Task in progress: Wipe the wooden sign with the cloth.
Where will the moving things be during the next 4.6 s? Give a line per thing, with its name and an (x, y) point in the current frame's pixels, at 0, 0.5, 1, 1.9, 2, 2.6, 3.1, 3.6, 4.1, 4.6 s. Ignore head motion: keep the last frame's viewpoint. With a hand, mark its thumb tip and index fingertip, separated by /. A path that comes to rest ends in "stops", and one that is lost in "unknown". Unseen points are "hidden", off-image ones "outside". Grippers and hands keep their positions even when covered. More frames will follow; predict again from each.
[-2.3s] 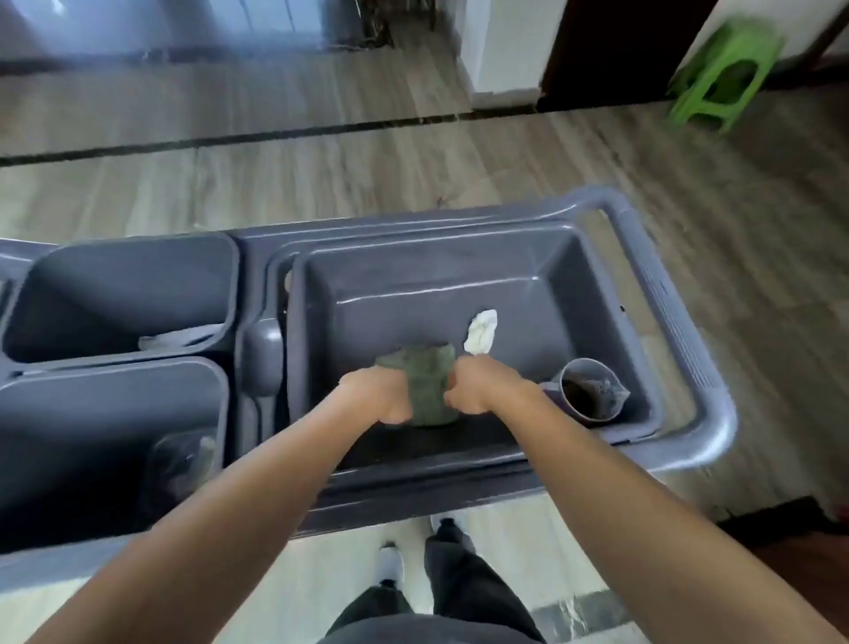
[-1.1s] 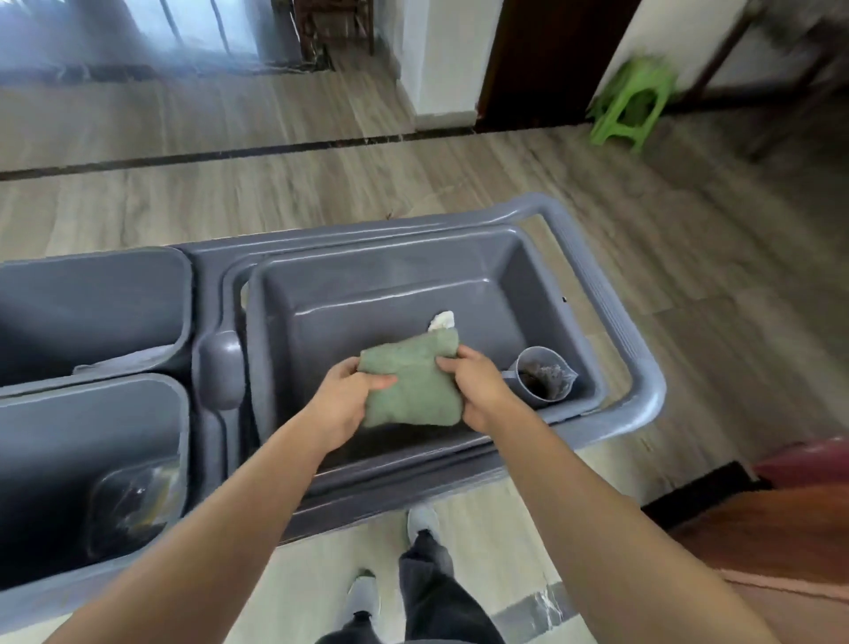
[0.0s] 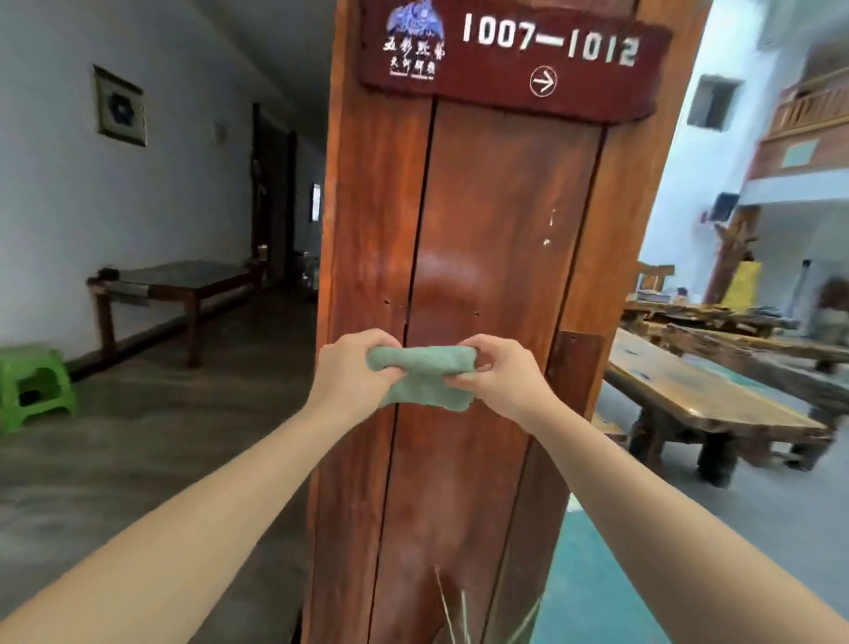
green cloth: (424, 376) (443, 236) (437, 172) (575, 79) (567, 73) (489, 49) (610, 63) (602, 41) (511, 32) (454, 70)
left hand: (403, 372)/(405, 362) (425, 218)/(416, 222) (427, 185)/(433, 180) (556, 121)/(566, 127) (554, 113)/(551, 119) (386, 66)/(359, 23) (384, 65)/(361, 25) (384, 66)/(360, 24) (378, 67)/(359, 24) (375, 68)/(359, 26)
right hand: (447, 386)/(451, 361) (477, 224)/(479, 223) (459, 141)/(456, 111) (569, 93)/(597, 56) (567, 87)/(585, 51) (476, 53)/(507, 10) (595, 55)/(646, 47) (588, 43)/(637, 26) (507, 30)/outside (453, 73)/(463, 18)

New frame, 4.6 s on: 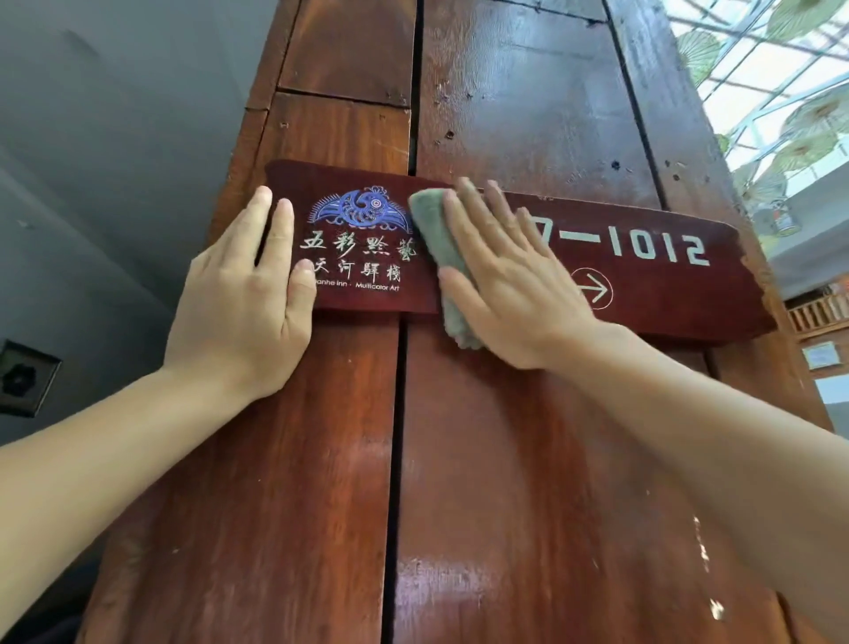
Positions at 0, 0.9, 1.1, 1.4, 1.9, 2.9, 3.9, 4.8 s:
green cloth: (448, 263) (454, 215) (311, 236) (332, 201) (300, 238) (610, 214) (703, 239) (593, 269)
left hand: (300, 259)/(275, 203) (303, 261)/(274, 203) (282, 258)/(271, 203) (239, 250)/(234, 220) (217, 255)/(235, 235) (307, 256)/(247, 252) (302, 255)/(252, 255) (301, 255)/(254, 260)
right hand: (451, 266)/(458, 193) (443, 225)/(486, 167) (302, 257)/(319, 182) (306, 214)/(345, 154) (320, 268)/(294, 194) (587, 216)/(647, 193) (691, 245)/(749, 225) (600, 276)/(601, 217)

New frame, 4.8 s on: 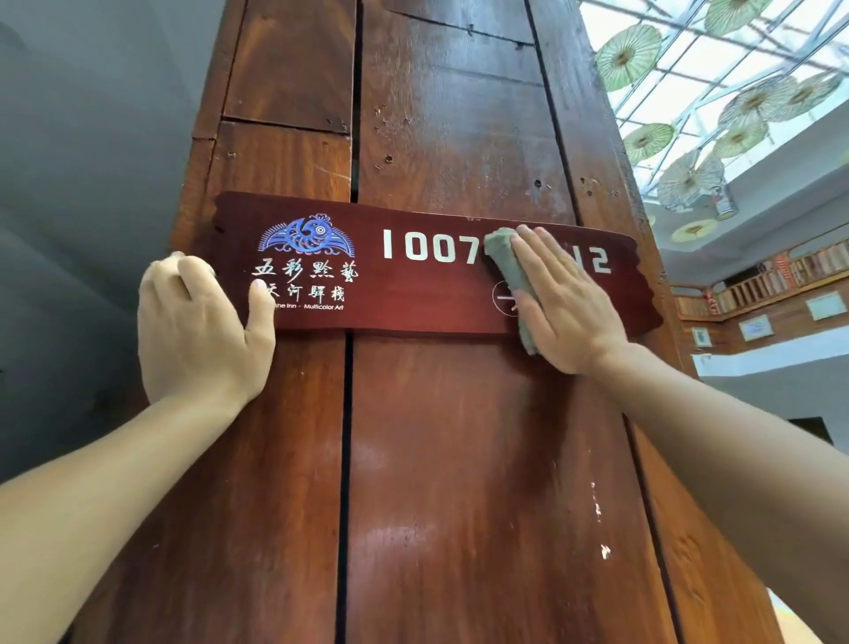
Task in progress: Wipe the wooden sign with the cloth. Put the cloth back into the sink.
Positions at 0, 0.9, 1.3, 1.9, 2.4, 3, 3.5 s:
green cloth: (513, 281) outside hidden hidden hidden hidden hidden
left hand: (254, 282)/(210, 287) outside/(79, 614) unknown
right hand: (518, 288)/(519, 236) outside/(76, 631) unknown

